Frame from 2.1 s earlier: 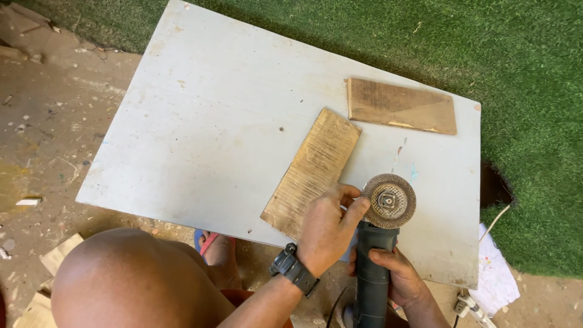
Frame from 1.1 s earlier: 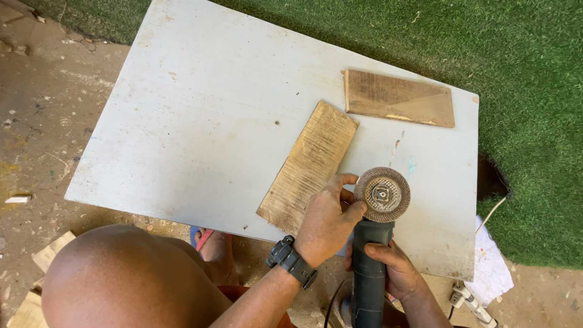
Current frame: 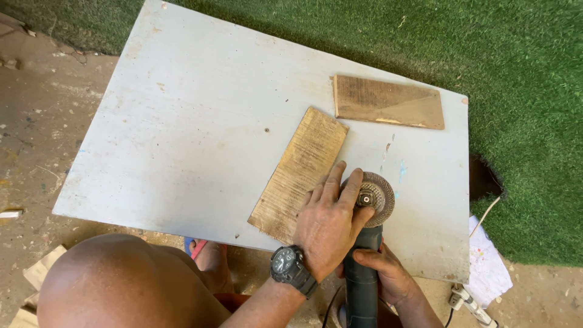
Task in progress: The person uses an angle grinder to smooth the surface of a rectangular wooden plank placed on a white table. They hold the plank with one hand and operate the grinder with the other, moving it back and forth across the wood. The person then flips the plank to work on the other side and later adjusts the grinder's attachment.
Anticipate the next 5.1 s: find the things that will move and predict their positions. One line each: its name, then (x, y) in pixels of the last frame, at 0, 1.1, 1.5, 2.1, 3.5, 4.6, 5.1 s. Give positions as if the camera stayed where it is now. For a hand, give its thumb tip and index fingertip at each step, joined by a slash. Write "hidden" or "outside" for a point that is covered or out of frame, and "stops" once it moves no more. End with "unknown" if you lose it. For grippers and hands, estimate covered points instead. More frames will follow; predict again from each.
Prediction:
dark blue angle grinder: (363, 245) (363, 257) (361, 248) (360, 247) (358, 251) (381, 213) (394, 207)
left hand: (372, 210)/(358, 170) (380, 218)/(390, 190) (373, 205)/(373, 174) (353, 194)/(362, 168) (344, 178)/(344, 184) (395, 294)/(347, 229) (395, 282)/(361, 215)
right hand: (354, 256)/(345, 242) (350, 256)/(344, 220) (351, 256)/(342, 239) (352, 256)/(343, 248) (353, 260)/(342, 257) (380, 215)/(379, 207) (404, 209)/(389, 202)

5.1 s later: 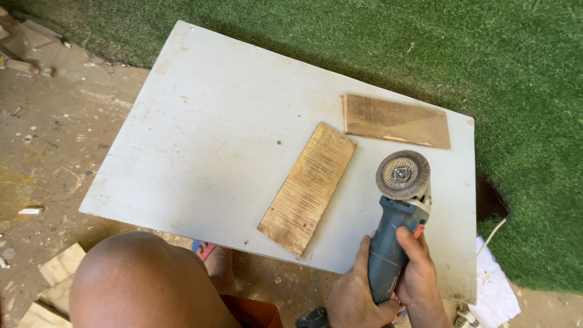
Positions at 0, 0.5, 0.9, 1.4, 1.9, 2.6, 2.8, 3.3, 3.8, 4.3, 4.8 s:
dark blue angle grinder: (395, 227) (412, 222) (411, 218) (417, 214) (422, 222) (444, 228) (450, 241) (441, 250) (423, 247) (423, 245) (413, 241)
left hand: (395, 302)/(363, 234) (410, 309)/(391, 235) (408, 296)/(383, 226) (416, 290)/(394, 222) (423, 295)/(395, 229) (439, 307)/(440, 240) (447, 325)/(443, 251) (443, 307)/(431, 258) (424, 250)/(409, 246) (429, 250)/(414, 258) (423, 251)/(404, 240)
right hand: (405, 229)/(391, 222) (439, 226)/(411, 215) (436, 222)/(404, 213) (444, 216)/(409, 208) (455, 218)/(409, 216) (463, 251)/(411, 224) (500, 250)/(423, 225) (494, 245)/(422, 230) (481, 241)/(407, 223) (486, 241)/(408, 218) (451, 247)/(395, 220)

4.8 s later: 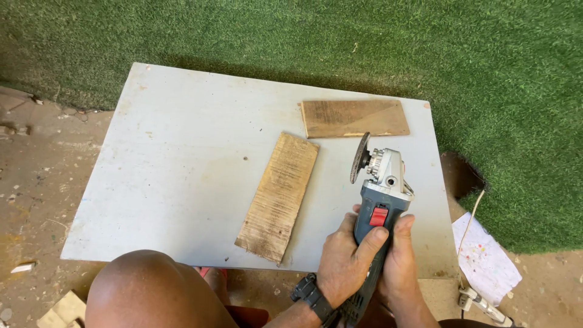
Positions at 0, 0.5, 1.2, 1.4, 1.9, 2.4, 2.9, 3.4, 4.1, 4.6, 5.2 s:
dark blue angle grinder: (377, 223) (366, 209) (361, 212) (353, 212) (350, 211) (355, 212) (360, 208) (345, 209) (353, 209) stops
left hand: (381, 230)/(370, 224) (371, 217)/(358, 206) (362, 210)/(362, 205) (354, 206)/(355, 205) (350, 200)/(347, 207) (355, 201)/(358, 198) (357, 199)/(362, 197) (341, 191)/(344, 203) (349, 203)/(355, 196) (355, 206)/(354, 204) (345, 201)/(351, 200)
right hand: (412, 223)/(362, 207) (348, 260)/(350, 226) (334, 265)/(336, 248) (332, 262)/(335, 245) (329, 264)/(328, 245) (333, 261)/(336, 236) (358, 256)/(337, 257) (338, 253)/(330, 234) (359, 257)/(338, 262) (359, 261)/(338, 265) (346, 263)/(333, 263)

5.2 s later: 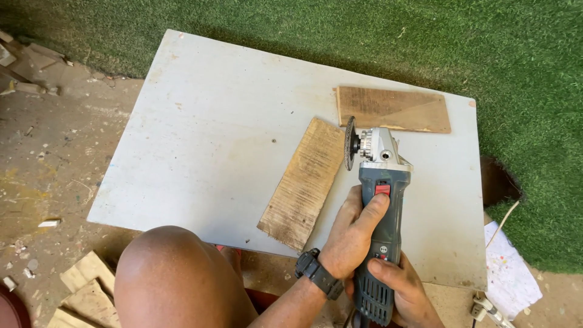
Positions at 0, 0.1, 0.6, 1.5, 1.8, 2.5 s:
dark blue angle grinder: (383, 209) (382, 207) (383, 205) (399, 215) (393, 214) (395, 211)
left hand: (382, 196)/(386, 196) (381, 192)/(384, 196) (391, 190)/(387, 195) (412, 214)/(408, 195) (410, 212)/(396, 202) (417, 212)/(394, 200)
right hand: (371, 260)/(355, 258) (369, 259)/(355, 253) (370, 265)/(357, 256) (393, 263)/(364, 268) (377, 266)/(362, 244) (413, 231)/(380, 214)

